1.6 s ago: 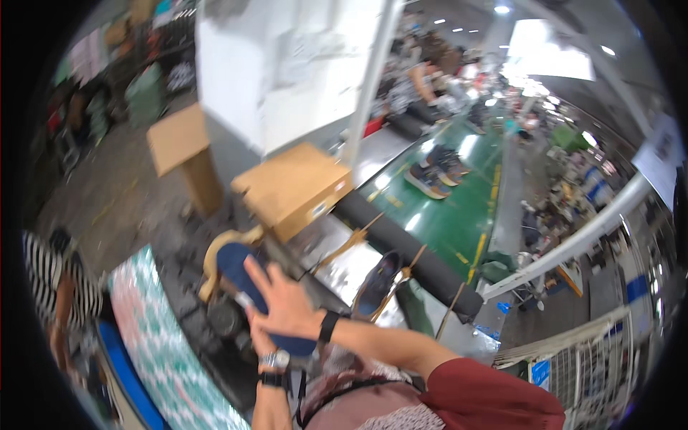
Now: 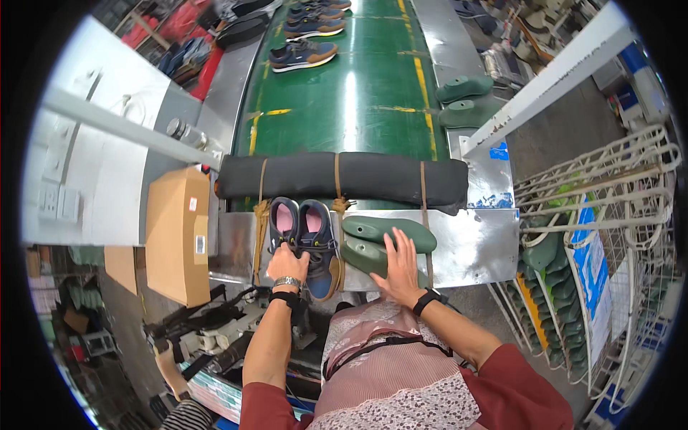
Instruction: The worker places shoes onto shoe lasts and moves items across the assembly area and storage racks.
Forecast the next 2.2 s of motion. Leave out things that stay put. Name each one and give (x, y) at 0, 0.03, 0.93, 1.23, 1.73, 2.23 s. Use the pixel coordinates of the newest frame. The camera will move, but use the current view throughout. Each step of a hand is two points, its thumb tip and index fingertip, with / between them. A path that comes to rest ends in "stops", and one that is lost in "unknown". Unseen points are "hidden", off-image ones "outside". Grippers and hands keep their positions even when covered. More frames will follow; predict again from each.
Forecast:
green shoe last: (387, 231) (387, 231) (377, 239) (404, 263) (541, 303) (508, 250)
green shoe last: (372, 258) (371, 258) (400, 261) (432, 270) (553, 317) hidden
left hand: (309, 252)/(288, 251) (305, 251)/(288, 251) (360, 252)/(357, 243) (394, 293)/(397, 270) (526, 320)/(536, 286) (510, 254)/(500, 250)
right hand: (376, 275)/(386, 239) (374, 271)/(385, 233) (397, 286)/(419, 285) (417, 290)/(421, 289) (547, 321)/(549, 318) (543, 283)/(541, 279)

